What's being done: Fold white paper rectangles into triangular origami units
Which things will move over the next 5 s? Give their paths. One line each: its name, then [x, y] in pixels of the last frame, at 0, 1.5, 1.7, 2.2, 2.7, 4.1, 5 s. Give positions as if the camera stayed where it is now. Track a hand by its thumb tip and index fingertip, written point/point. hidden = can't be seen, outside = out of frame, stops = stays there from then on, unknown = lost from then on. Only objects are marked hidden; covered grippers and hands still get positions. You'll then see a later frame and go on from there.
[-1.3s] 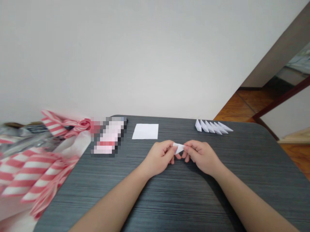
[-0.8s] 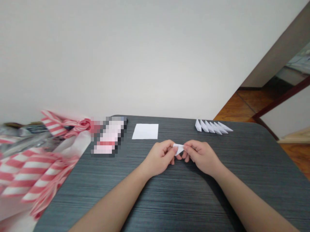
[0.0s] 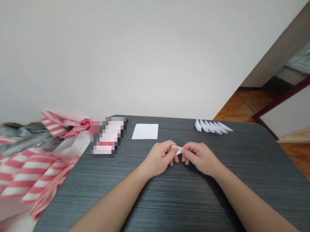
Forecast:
left hand: [179, 149]/[178, 155] [180, 152]/[178, 159] stops

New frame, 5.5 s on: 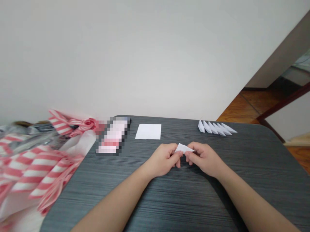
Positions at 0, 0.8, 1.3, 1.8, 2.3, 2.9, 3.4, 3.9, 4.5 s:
folded white origami paper: [184, 148] [183, 149] [182, 148] [183, 153] [185, 151] [187, 155] [186, 156] [183, 149] [182, 148]
left hand: [182, 153]/[180, 162] [182, 153]/[180, 162] [182, 153]/[179, 161] [183, 151]/[182, 156] [180, 149]/[186, 148] [182, 152]/[185, 155] [183, 155]/[183, 161] [179, 150]/[179, 154] [181, 149]/[180, 153]
right hand: [185, 153]/[187, 159] [187, 151]/[190, 159] [189, 149]/[191, 157] [188, 151]/[190, 158] [190, 148]/[188, 144] [189, 148]/[187, 143] [188, 150]/[185, 147] stops

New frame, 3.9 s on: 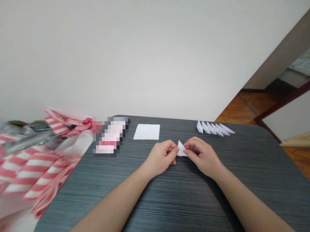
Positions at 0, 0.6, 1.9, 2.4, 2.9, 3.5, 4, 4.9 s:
folded white origami paper: [181, 150] [180, 148] [181, 152] [182, 155] [184, 158] [185, 159] [184, 159] [184, 152]
left hand: [178, 150]/[178, 154] [179, 149]/[178, 154] [183, 154]/[177, 158] [183, 155]/[180, 162] [184, 155]/[179, 162] [183, 153]/[178, 163] [182, 153]/[178, 163] [180, 150]/[181, 161]
right hand: [186, 151]/[184, 150] [186, 150]/[183, 149] [186, 152]/[187, 154] [184, 153]/[184, 156] [184, 152]/[184, 156] [185, 150]/[186, 156] [185, 151]/[186, 157] [184, 152]/[189, 160]

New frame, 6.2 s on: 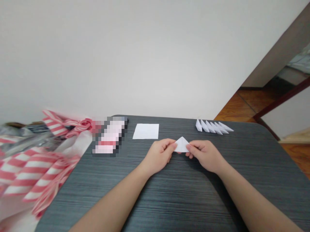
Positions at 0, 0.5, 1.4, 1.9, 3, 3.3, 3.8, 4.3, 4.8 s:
folded white origami paper: [182, 146] [182, 148] [178, 152] [179, 152] [180, 151] [182, 152] [181, 150] stops
left hand: [177, 145]/[179, 150] [177, 146]/[177, 155] [180, 148]/[178, 158] [180, 148]/[176, 157] [184, 156]/[183, 154] [182, 152]/[179, 159] [180, 151]/[179, 156] [180, 153]/[181, 159] [180, 151]/[180, 158]
right hand: [187, 147]/[186, 155] [187, 149]/[188, 158] [184, 157]/[183, 156] [184, 158]/[183, 158] [186, 149]/[186, 153] [186, 150]/[185, 152] [184, 152]/[186, 158] [184, 153]/[186, 159] [185, 151]/[187, 157]

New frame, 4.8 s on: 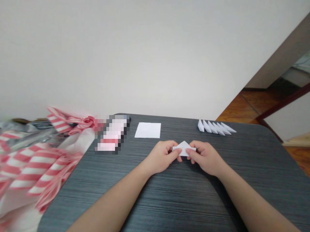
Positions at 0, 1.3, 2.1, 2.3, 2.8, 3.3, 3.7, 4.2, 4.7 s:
folded white origami paper: [184, 149] [183, 144] [183, 144] [183, 144] [186, 137] [180, 142] [182, 149] [183, 146] [182, 146]
left hand: [182, 151]/[181, 158] [177, 142]/[176, 149] [176, 142]/[175, 150] [176, 142]/[175, 149] [177, 142]/[175, 145] [179, 144]/[178, 151] [180, 148]/[175, 156] [179, 146]/[179, 157] [177, 144]/[178, 155]
right hand: [187, 151]/[188, 157] [188, 147]/[190, 154] [189, 146]/[190, 154] [189, 145]/[190, 154] [193, 141]/[192, 145] [183, 156]/[180, 154] [188, 149]/[189, 148] [190, 148]/[187, 149] [187, 155]/[183, 149]

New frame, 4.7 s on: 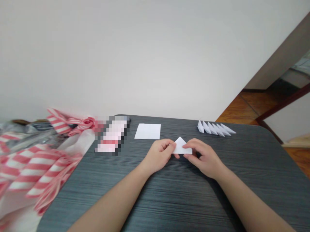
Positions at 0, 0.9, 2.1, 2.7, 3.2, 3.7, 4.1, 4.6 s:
left hand: [177, 145]/[178, 155] [181, 149]/[181, 156] [179, 147]/[178, 157] [180, 150]/[178, 160] [180, 151]/[178, 160] [180, 153]/[179, 160] [180, 149]/[177, 157] [179, 145]/[177, 154]
right hand: [186, 155]/[182, 150] [188, 149]/[187, 151] [185, 150]/[187, 153] [185, 150]/[188, 156] [184, 152]/[186, 159] [183, 153]/[185, 159] [185, 151]/[187, 159] [187, 147]/[190, 156]

